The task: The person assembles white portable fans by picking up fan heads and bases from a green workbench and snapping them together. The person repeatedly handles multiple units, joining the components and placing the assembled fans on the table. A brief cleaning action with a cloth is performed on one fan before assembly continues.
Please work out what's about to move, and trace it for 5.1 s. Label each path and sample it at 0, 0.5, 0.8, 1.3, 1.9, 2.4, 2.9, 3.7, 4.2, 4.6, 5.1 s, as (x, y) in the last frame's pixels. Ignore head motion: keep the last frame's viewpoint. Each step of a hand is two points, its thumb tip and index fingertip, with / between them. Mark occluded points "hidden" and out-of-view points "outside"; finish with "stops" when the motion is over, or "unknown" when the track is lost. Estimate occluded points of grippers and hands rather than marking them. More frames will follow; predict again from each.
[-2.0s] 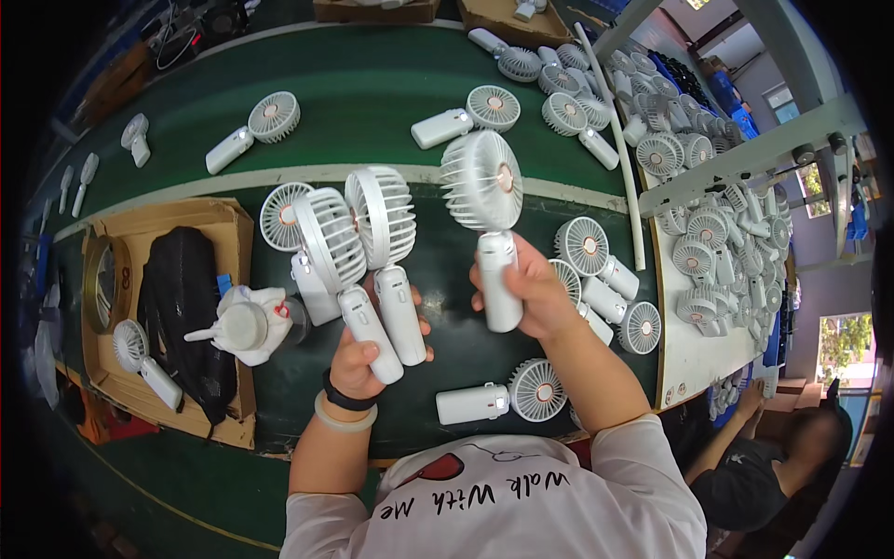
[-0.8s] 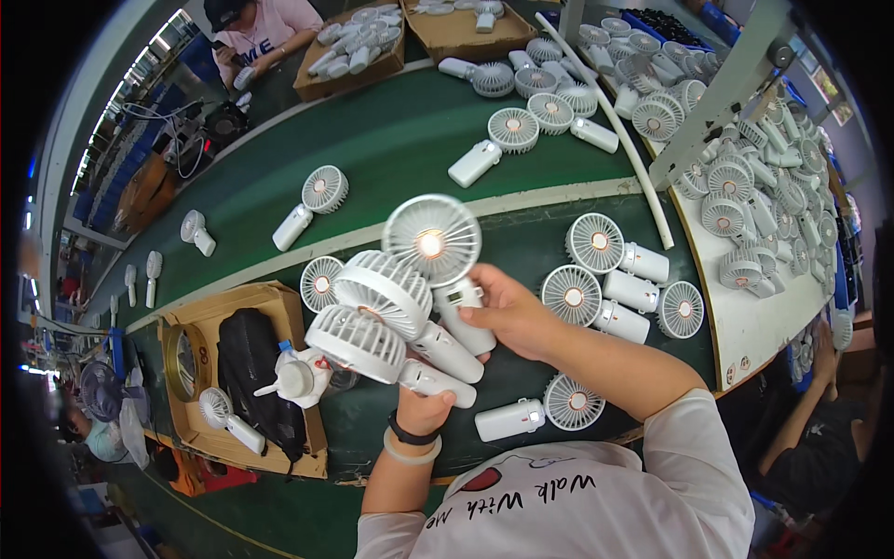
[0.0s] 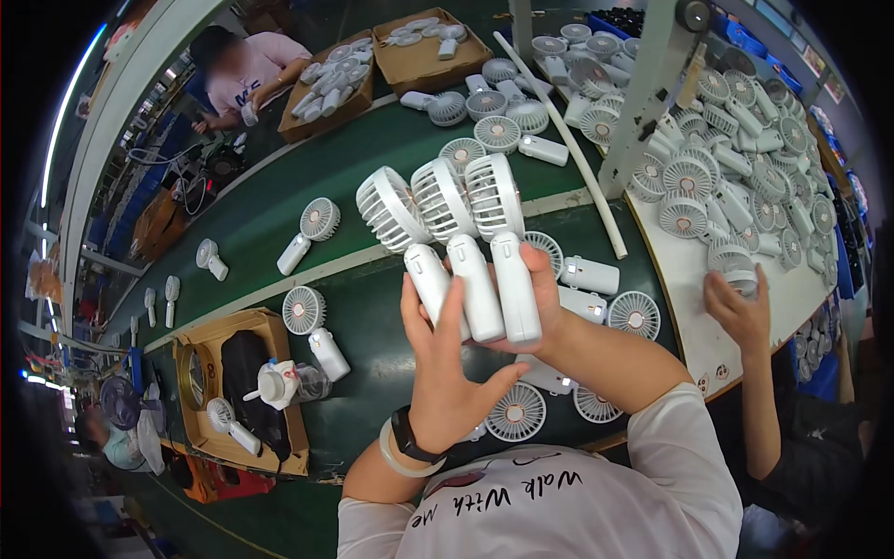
pair of white handheld fans: (482, 240) (754, 269) (750, 202) (728, 149) (734, 167) hidden hidden hidden hidden hidden hidden
white handheld fan: (409, 240) (720, 230) hidden hidden hidden hidden hidden hidden hidden hidden hidden
white handheld fan: (460, 155) (460, 155) (448, 172) (420, 197) (408, 263) (403, 278) (405, 276) (411, 280) (397, 292) (407, 282) (406, 280)
white handheld fan: (515, 140) (515, 140) (515, 140) (515, 140) (515, 140) (498, 139) (503, 176) (498, 179) (498, 179) (497, 180) (392, 200)
white handheld fan: (525, 113) (525, 113) (525, 113) (525, 113) (525, 113) (509, 111) (495, 137) (504, 154) stops
long white rod: (573, 140) (573, 140) (573, 140) (573, 140) (573, 140) (573, 140) (573, 140) (546, 113) (539, 141) (514, 145) (514, 145)
left hand: (519, 371)/(462, 282) (465, 244)/(437, 200) (450, 211)/(430, 184) (397, 232)/(433, 219) (394, 289)/(416, 278) (407, 305)/(415, 293) (402, 304)/(415, 295) (392, 306)/(419, 295) (417, 313)/(412, 294) (414, 306)/(406, 283) (410, 304)/(406, 283)
right hand: (527, 240)/(443, 257) (725, 318)/(727, 280) (751, 231)/(767, 202) (738, 178)/(749, 153) (745, 200)/(762, 186) (509, 130)/(513, 105) (506, 153)/(508, 139) (533, 103)/(538, 110) (537, 155)/(537, 143) (555, 196)/(549, 168) (488, 183)/(449, 200)

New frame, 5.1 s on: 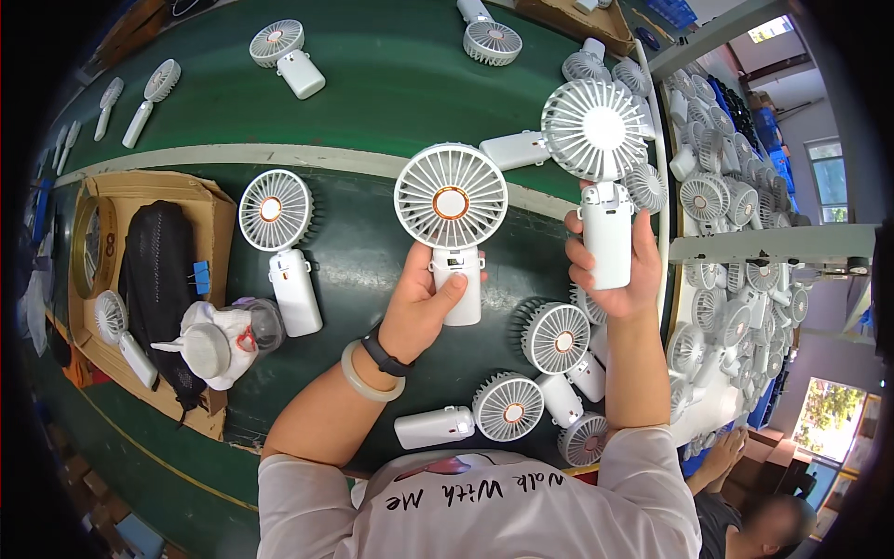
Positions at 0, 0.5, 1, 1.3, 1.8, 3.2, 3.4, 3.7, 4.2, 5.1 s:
white handheld fan: (453, 228) (450, 230) (424, 220) (421, 235) (419, 235) (391, 223) (388, 224) (392, 228) (395, 232) (560, 290)
white handheld fan: (598, 168) (604, 175) (564, 207) (556, 212) (556, 206) (448, 202) (447, 201) (449, 204) (452, 206) (545, 231)
white handheld fan: (520, 148) (520, 148) (520, 148) (520, 148) (520, 148) (550, 163) (549, 161) (542, 181) (539, 186) (517, 138)
left hand: (463, 274)/(458, 237) (463, 280)/(456, 237) (472, 300)/(454, 246) (477, 316)/(469, 273) (469, 318)/(474, 254) (443, 307)/(433, 221) (443, 308)/(433, 223) (444, 306)/(439, 223) (451, 310)/(445, 230) (517, 384)/(505, 287)
right hand: (648, 207)/(588, 184) (646, 217)/(575, 195) (561, 260)/(536, 222) (529, 262)/(527, 214) (529, 254)/(529, 215) (615, 226)/(553, 208) (593, 205)/(536, 191) (538, 231)/(529, 199) (524, 233)/(526, 196) (550, 373)/(500, 261)

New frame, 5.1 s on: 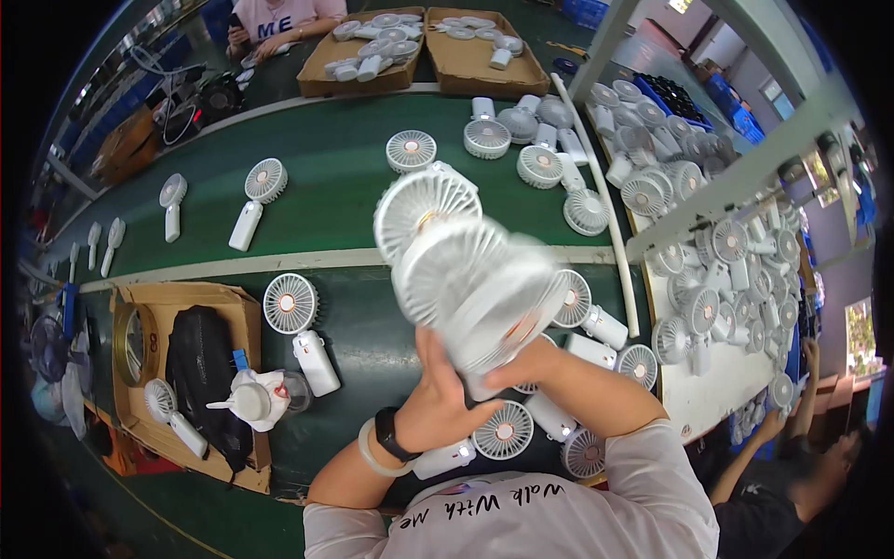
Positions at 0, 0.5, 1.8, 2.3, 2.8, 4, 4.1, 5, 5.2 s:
white handheld fan: (497, 314) (642, 319) hidden hidden hidden hidden hidden hidden hidden
white handheld fan: (450, 273) (605, 305) hidden hidden hidden hidden hidden hidden hidden
white handheld fan: (423, 217) (587, 293) hidden hidden hidden hidden hidden hidden hidden
white handheld fan: (483, 439) (480, 430) (525, 319) (490, 333) (434, 359) (392, 295) (386, 294) (408, 298) (418, 292)
white handheld fan: (570, 437) (570, 437) (570, 437) (545, 418) (586, 418) (572, 254) (574, 255) (523, 245) (485, 255)
left hand: (497, 401)/(457, 324) (454, 478)/(452, 429) (531, 375)/(532, 334) (522, 384)/(506, 341) (469, 411)/(461, 368) (433, 342)/(403, 298) (440, 341)/(404, 298) (464, 358)/(456, 292) (465, 353)/(466, 282)
right hand: (490, 373)/(445, 304) (664, 346)/(572, 292) (746, 362)/(759, 360) (554, 436)/(555, 409) (574, 465)/(553, 448) (607, 287)/(555, 295) (600, 293)/(546, 283) (519, 290)/(518, 245) (494, 316)/(497, 264)

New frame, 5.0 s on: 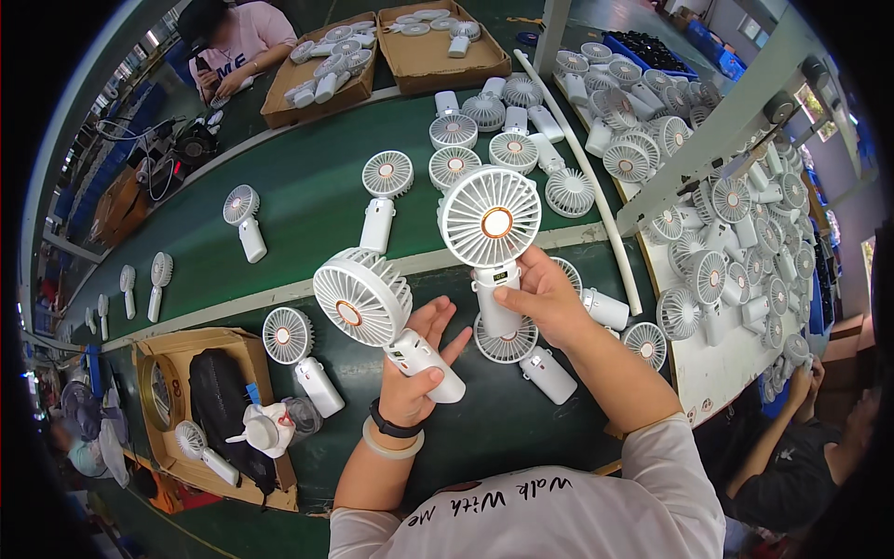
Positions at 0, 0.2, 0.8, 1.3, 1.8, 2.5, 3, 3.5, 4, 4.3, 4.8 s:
white handheld fan: (383, 319) (390, 312) (353, 340) (346, 356) (344, 385) (337, 401) (543, 341) (607, 332) (740, 349) (784, 297) (744, 356)
white handheld fan: (493, 245) (455, 262) (379, 303) (370, 342) (367, 361) (360, 387) (501, 354) (580, 350) (731, 332) (783, 262) hidden
white handheld fan: (455, 168) (455, 168) (465, 190) (482, 240) (469, 281) (395, 339) (445, 323) (524, 329) (698, 322) hidden hidden
left hand: (443, 372)/(430, 305) (439, 369)/(439, 293) (401, 393)/(400, 318) (378, 423)/(396, 332) (401, 440)/(393, 348) (390, 440)/(401, 349) (504, 451)/(462, 374) outside outside outside (434, 277)/(415, 242)
right hand: (495, 293)/(490, 244) (473, 323)/(470, 268) (486, 201)/(472, 205) (513, 272)/(471, 258) (477, 327)/(466, 280) (461, 373)/(433, 340) (538, 404)/(469, 341) (633, 341)/(538, 326) (734, 382)/(696, 331) (758, 303)/(760, 286) (727, 377)/(736, 356)

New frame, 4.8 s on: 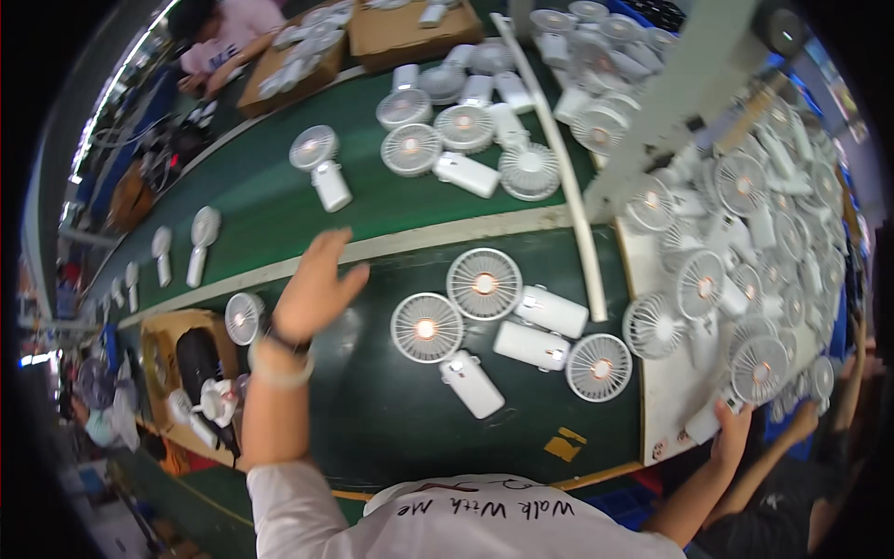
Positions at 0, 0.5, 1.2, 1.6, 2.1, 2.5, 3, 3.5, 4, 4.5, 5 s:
white handheld fan: (743, 383) (728, 375) (693, 392) stops
white handheld fan: (319, 164) (353, 154) (383, 244) (390, 274) (382, 280) (370, 284) (345, 283) (321, 308) (322, 308) (330, 311) (328, 297)
white handheld fan: (444, 349) (444, 349) (444, 349) (421, 349) (339, 247) (339, 262) (337, 269) (345, 271) (353, 264) (351, 267) (314, 283)
left hand: (360, 269)/(347, 233) (342, 195)/(322, 178) (350, 328)/(357, 277) (362, 315)/(362, 291) (343, 326)/(343, 298) (331, 323)/(331, 296) (337, 330)/(324, 301) (337, 348)/(330, 308) (333, 355)/(332, 304) (336, 355)/(337, 305) (328, 354)/(336, 301)
right hand: (719, 405)/(737, 378) (712, 397)/(745, 379) (714, 364)/(737, 346) (482, 399)/(488, 356) (407, 266)/(370, 265) (404, 271)/(366, 267) (371, 302)/(373, 274) (365, 306)/(370, 272) (373, 299)/(377, 266) (372, 303)/(378, 270) (352, 358)/(340, 308)

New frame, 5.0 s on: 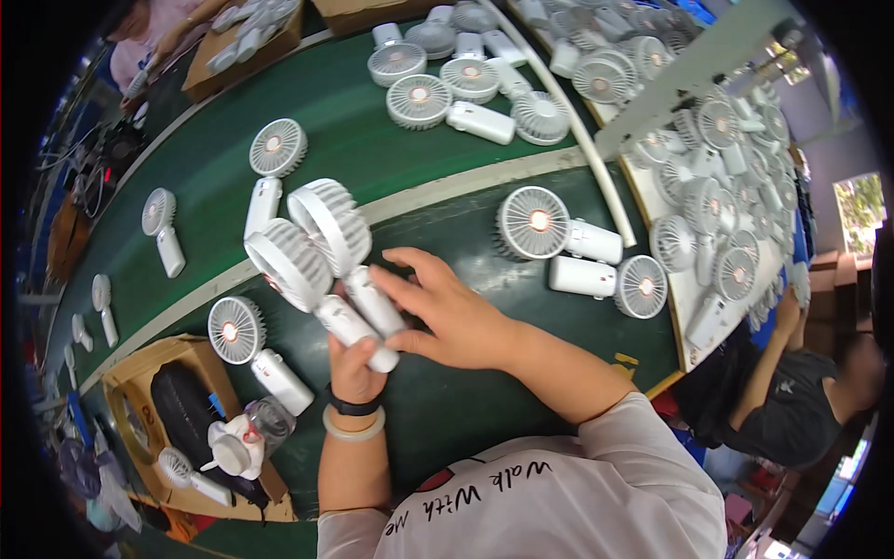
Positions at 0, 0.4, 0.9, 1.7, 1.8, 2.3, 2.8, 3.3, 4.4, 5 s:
white handheld fan: (313, 288) (330, 285) (302, 292) (306, 300) (311, 299) (312, 301) (336, 304) (484, 215) (765, 259) hidden
white handheld fan: (345, 250) (367, 256) (328, 263) (332, 259) (336, 259) (335, 260) (341, 249) (419, 214) (796, 257) hidden
white handheld fan: (553, 229) (547, 221) (403, 202) (419, 223) (420, 223) (420, 222) (378, 199) (394, 225) (743, 209) hidden
white handheld fan: (616, 282) (616, 282) (616, 282) (616, 282) (616, 282) (616, 282) (616, 282) (616, 282) (616, 282) (585, 239)
left hand: (371, 341)/(354, 277) (389, 340)/(365, 272) (357, 343)/(340, 270) (373, 349)/(349, 277) (375, 349)/(354, 277) (382, 349)/(359, 280) (422, 351)/(387, 287) (444, 368)/(368, 276) (522, 347)/(531, 294) (543, 306)/(549, 274)
right hand: (399, 338)/(380, 277) (588, 247)/(572, 209) (468, 217)/(398, 233) (424, 268)/(412, 235) (422, 267)/(412, 235) (422, 266)/(411, 235) (398, 320)/(393, 257) (521, 248)/(420, 229) (754, 303)/(733, 251) (761, 210)/(746, 207)

